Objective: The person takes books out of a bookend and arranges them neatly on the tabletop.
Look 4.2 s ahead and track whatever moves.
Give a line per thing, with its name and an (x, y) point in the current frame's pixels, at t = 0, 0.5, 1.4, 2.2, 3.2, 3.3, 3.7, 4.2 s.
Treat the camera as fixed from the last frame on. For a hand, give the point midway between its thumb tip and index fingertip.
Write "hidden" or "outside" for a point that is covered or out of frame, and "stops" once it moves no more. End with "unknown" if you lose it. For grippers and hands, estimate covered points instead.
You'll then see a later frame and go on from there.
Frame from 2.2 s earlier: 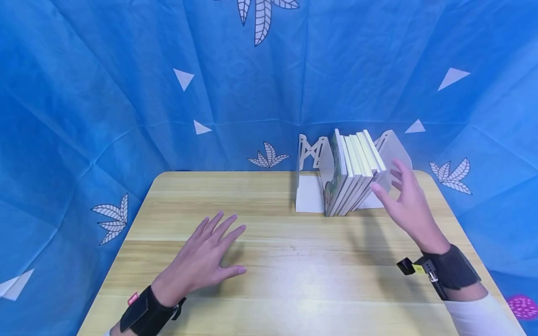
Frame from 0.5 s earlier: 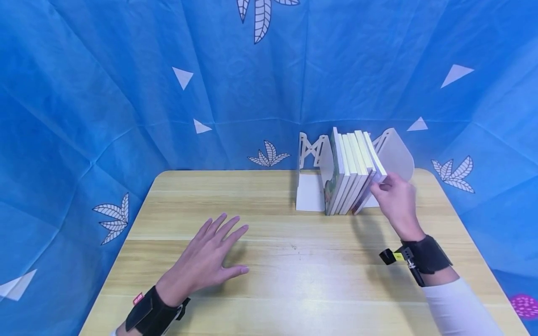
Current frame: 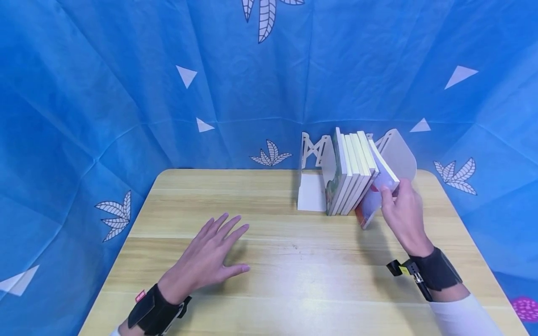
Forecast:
picture book with a red deer cover: (378, 182) (385, 199) (397, 228) (313, 249) (291, 249) (288, 246) (261, 212) (263, 197)
left hand: (241, 247) (240, 246) (249, 242) (271, 251) (266, 249) (264, 245) (240, 210) (245, 193)
right hand: (383, 189) (399, 193) (432, 221) (340, 226) (317, 223) (318, 221) (334, 209) (376, 195)

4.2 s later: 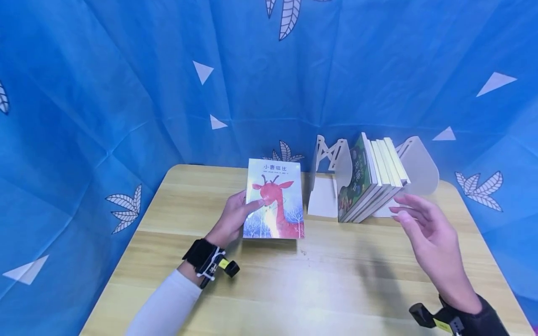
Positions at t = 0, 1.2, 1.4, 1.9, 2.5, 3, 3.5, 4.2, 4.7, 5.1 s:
picture book with a red deer cover: (274, 200) (285, 198) stops
dark red Sherlock Holmes book: (397, 174) (397, 174) (397, 174) (397, 174) (397, 174) (400, 176) (398, 175) (402, 182) (398, 197) (401, 207)
left hand: (256, 194) (269, 193) (270, 194) (270, 198) (266, 201) (264, 196) (264, 196) (261, 215) (253, 222) (249, 225)
right hand: (397, 206) (402, 209) (400, 209) (404, 202) (405, 192) (397, 187) (390, 182) (394, 192) (399, 199) (411, 208)

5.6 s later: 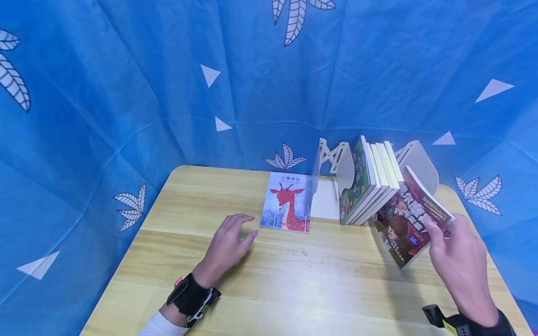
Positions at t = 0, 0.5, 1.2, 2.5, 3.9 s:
dark red Sherlock Holmes book: (411, 219) (420, 232) (357, 253) (305, 265) (255, 200)
left hand: (249, 226) (250, 225) (265, 239) (273, 274) (234, 196)
right hand: (430, 222) (447, 244) (384, 255) (325, 265) (356, 237)

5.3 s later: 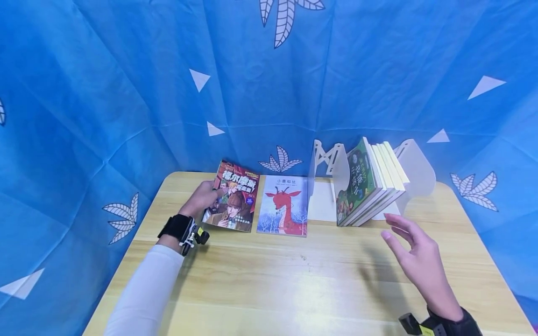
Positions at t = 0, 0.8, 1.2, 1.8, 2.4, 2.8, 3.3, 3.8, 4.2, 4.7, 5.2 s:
thick pale green book with a sky illustration: (396, 174) (396, 174) (396, 174) (394, 174) (391, 174) (389, 173) (388, 174) (388, 174) (387, 174) (388, 185) (391, 196)
left hand: (218, 190) (224, 196) (221, 198) (221, 199) (215, 193) (214, 201) (215, 223) (231, 236) (235, 240) (232, 241) (228, 242)
right hand: (380, 223) (398, 203) (394, 197) (390, 194) (381, 190) (378, 186) (377, 185) (377, 185) (379, 191) (385, 201) (388, 202)

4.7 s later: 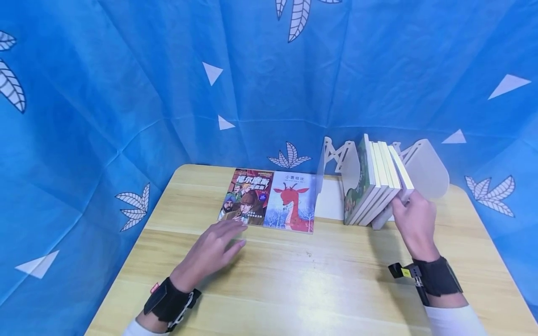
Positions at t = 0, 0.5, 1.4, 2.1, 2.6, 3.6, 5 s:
thick pale green book with a sky illustration: (399, 185) (402, 196) (410, 211) (422, 220) (423, 226) (366, 236) (318, 260)
right hand: (395, 201) (398, 202) (417, 218) (436, 234) (439, 239) (381, 243) (331, 260)

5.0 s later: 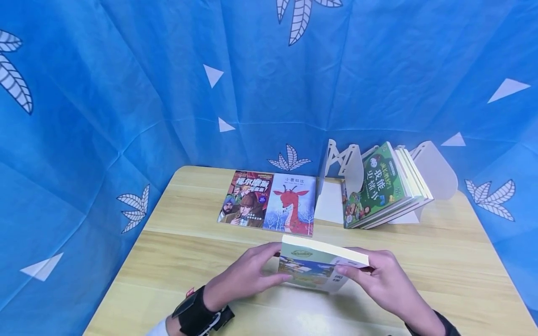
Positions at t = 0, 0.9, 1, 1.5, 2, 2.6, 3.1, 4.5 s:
thick pale green book with a sky illustration: (318, 263) (311, 265) (312, 264) (307, 260) (297, 251) (251, 214) (229, 199) (203, 191)
left hand: (286, 265) (284, 272) (282, 273) (277, 261) (268, 248) (228, 213) (206, 194) (183, 182)
right hand: (331, 264) (321, 270) (320, 270) (327, 266) (334, 256) (355, 248) (369, 247) (379, 247)

